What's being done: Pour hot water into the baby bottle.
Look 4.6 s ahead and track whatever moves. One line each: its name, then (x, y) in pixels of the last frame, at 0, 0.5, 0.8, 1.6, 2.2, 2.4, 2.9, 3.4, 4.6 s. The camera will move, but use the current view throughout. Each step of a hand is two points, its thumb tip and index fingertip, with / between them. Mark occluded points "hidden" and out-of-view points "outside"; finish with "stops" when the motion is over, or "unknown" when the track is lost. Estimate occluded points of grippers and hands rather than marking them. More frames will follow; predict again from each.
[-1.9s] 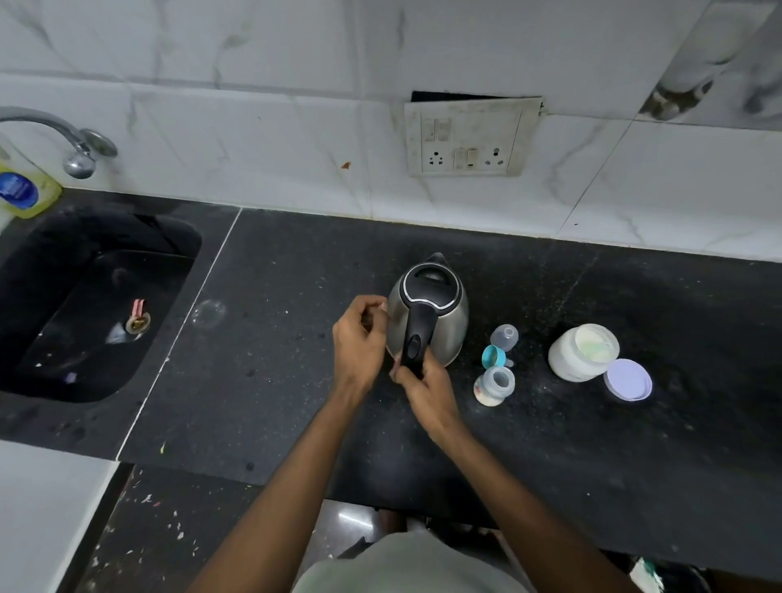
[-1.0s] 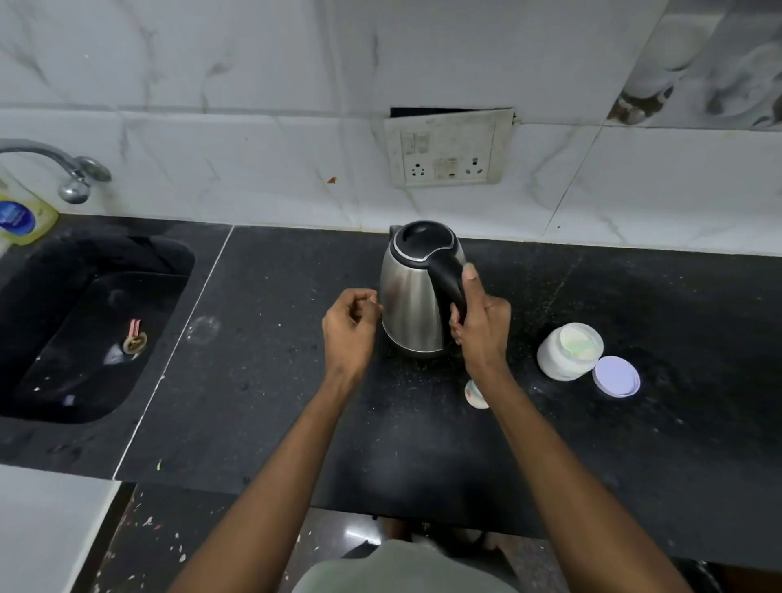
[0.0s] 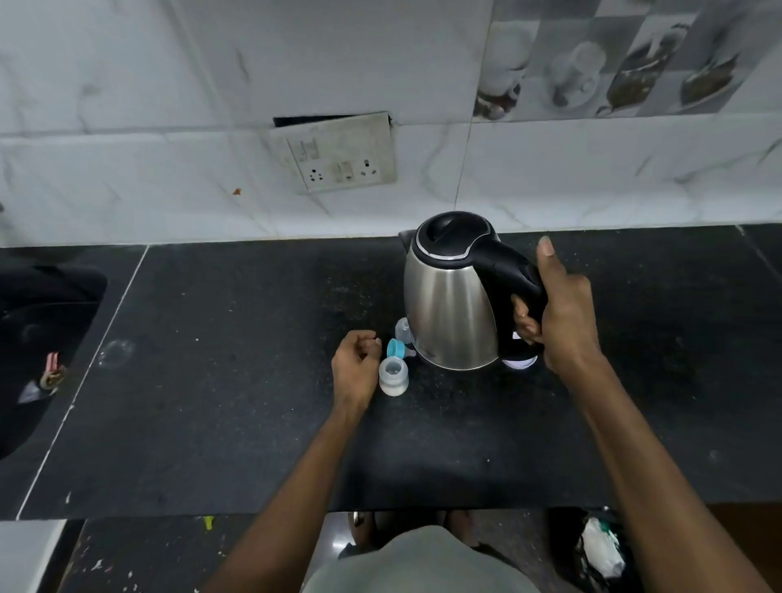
steel electric kettle with black handle: (458, 291) (459, 334) (465, 344) (456, 379) (456, 379) (455, 379) (460, 380) stops
left hand: (374, 343)/(376, 338) (409, 364)/(391, 352) (416, 393)/(389, 355) (406, 382)/(394, 351) stops
right hand: (544, 239)/(527, 316) (530, 273)/(532, 351) (531, 276)/(536, 354) (477, 309)/(512, 374) (463, 305)/(502, 371) (460, 306)/(498, 369) (468, 307)/(508, 371) (464, 308)/(504, 371) (470, 309)/(509, 372)

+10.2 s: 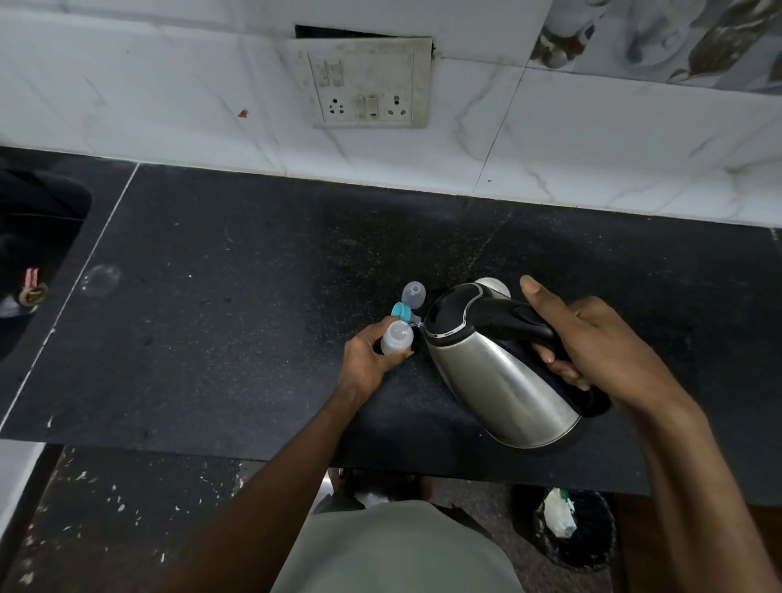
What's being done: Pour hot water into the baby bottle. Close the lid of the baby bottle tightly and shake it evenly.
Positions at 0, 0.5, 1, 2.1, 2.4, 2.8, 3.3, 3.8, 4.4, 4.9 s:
steel electric kettle with black handle: (496, 364) (480, 360) (472, 329) (302, 247) (302, 254) (302, 259) (305, 262) (321, 265) stops
left hand: (412, 353)/(402, 322) (412, 351)/(402, 322) (419, 361)/(400, 311) (274, 162)/(302, 207) (293, 188)/(311, 208) (314, 211)/(319, 219) (313, 219)/(321, 219) (332, 214)/(327, 194) (414, 356)/(396, 320) (407, 351)/(399, 322)
right hand: (525, 281)/(556, 362) (545, 292)/(559, 372) (587, 246)/(572, 339) (323, 271)/(354, 304) (309, 292)/(329, 316) (292, 301)/(311, 327) (279, 303)/(292, 322) (428, 295)/(425, 285) (424, 324)/(420, 314) (416, 318)/(421, 314)

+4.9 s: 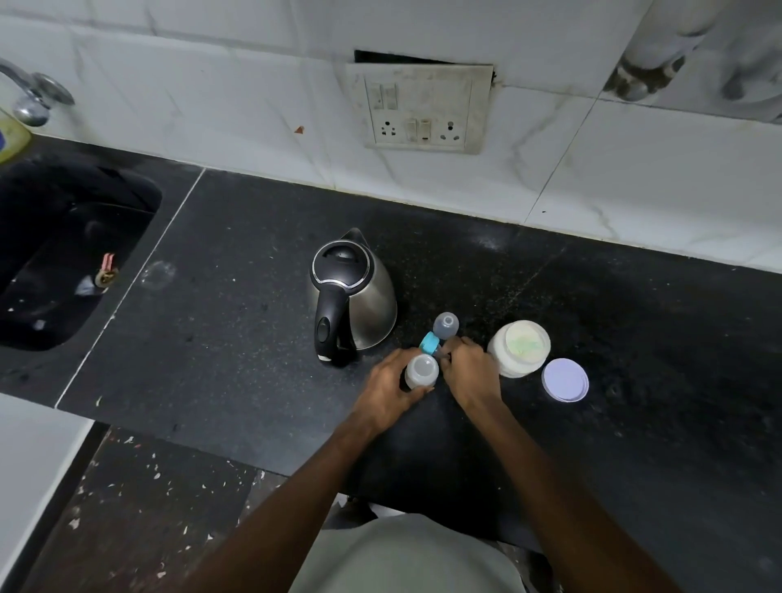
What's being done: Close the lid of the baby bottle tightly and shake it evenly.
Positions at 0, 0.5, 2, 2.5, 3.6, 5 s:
teal bottle ring with nipple: (431, 342) (435, 333) (421, 369) (421, 367) (419, 368) (413, 364)
right hand: (444, 352)/(450, 348) (450, 341)/(452, 332) (425, 377)/(418, 357) (407, 379)/(446, 362) (404, 378)/(446, 361) (416, 369)/(428, 366)

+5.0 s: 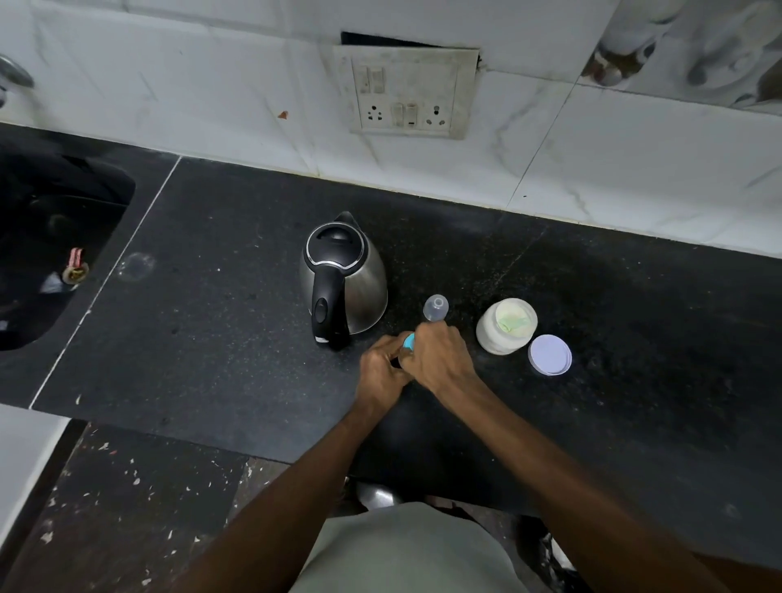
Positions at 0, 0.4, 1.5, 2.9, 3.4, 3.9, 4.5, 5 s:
clear dome bottle cap: (435, 308) (435, 308) (435, 308) (424, 344) (417, 346) stops
right hand: (412, 347)/(423, 345) (403, 357)/(407, 326) (390, 337)/(427, 335) (430, 359)/(418, 327) (427, 359)/(412, 331) (428, 356)/(416, 329) (411, 362)/(411, 330) (405, 362)/(416, 326)

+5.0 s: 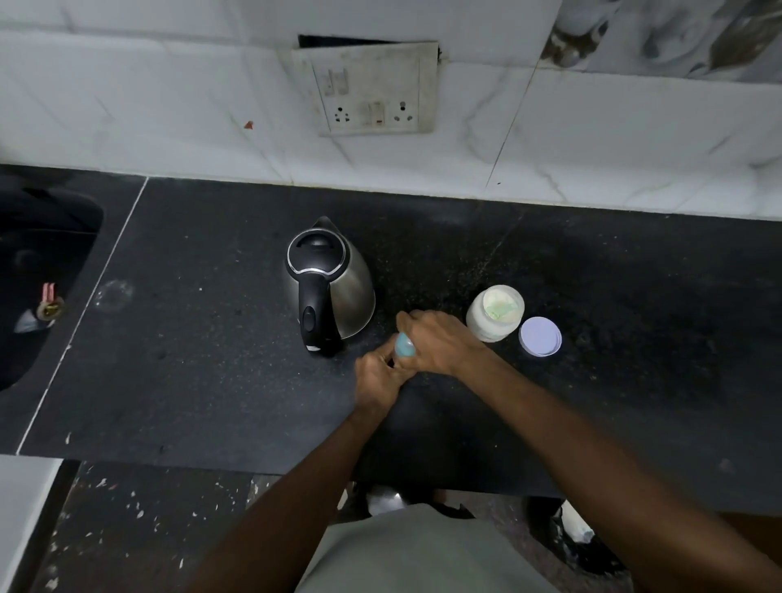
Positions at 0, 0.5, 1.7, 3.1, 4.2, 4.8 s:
clear plastic baby bottle: (403, 356) (412, 325) (471, 268) (424, 302) (471, 282) (450, 284)
teal bottle ring with nipple: (404, 346) (418, 303) hidden (471, 272) (518, 266) (508, 265)
clear dome bottle cap: (404, 344) (422, 284) hidden (488, 274) (536, 268) (529, 267)
left hand: (418, 368)/(412, 343) (429, 332)/(418, 307) (335, 317)/(353, 315) (327, 271)/(345, 274) (346, 266)/(363, 268) (345, 266)/(362, 269)
right hand: (399, 361)/(406, 324) (415, 335)/(430, 288) (505, 253)/(467, 248) (459, 283)/(430, 277) (516, 261)/(479, 256) (488, 263)/(464, 257)

